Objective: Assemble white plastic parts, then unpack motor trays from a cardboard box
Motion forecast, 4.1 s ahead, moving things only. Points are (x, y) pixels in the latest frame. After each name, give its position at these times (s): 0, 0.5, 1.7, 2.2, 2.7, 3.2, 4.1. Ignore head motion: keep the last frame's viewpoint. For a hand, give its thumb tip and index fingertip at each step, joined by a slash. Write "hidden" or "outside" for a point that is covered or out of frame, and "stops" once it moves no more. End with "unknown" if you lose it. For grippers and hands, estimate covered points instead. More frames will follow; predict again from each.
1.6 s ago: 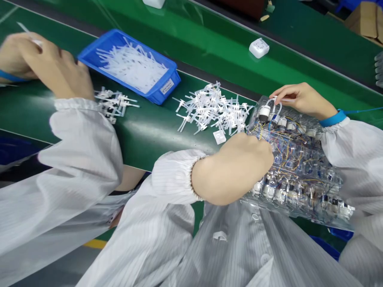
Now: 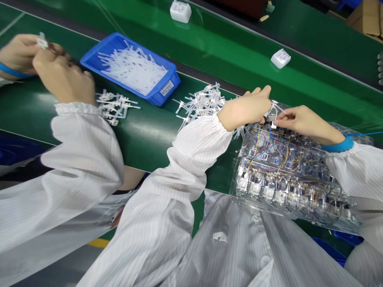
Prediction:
left hand: (259, 119)/(261, 112) (259, 105)/(260, 103) (259, 102)/(260, 102) (259, 109)/(253, 109) (253, 117)/(248, 122) (260, 130)/(260, 140) (256, 147)/(259, 150)
right hand: (268, 122)/(277, 127) (266, 99)/(275, 112) (263, 100)/(266, 101) (265, 98)/(273, 103) (262, 100)/(265, 101) (265, 102)/(266, 102) (264, 104)/(266, 105)

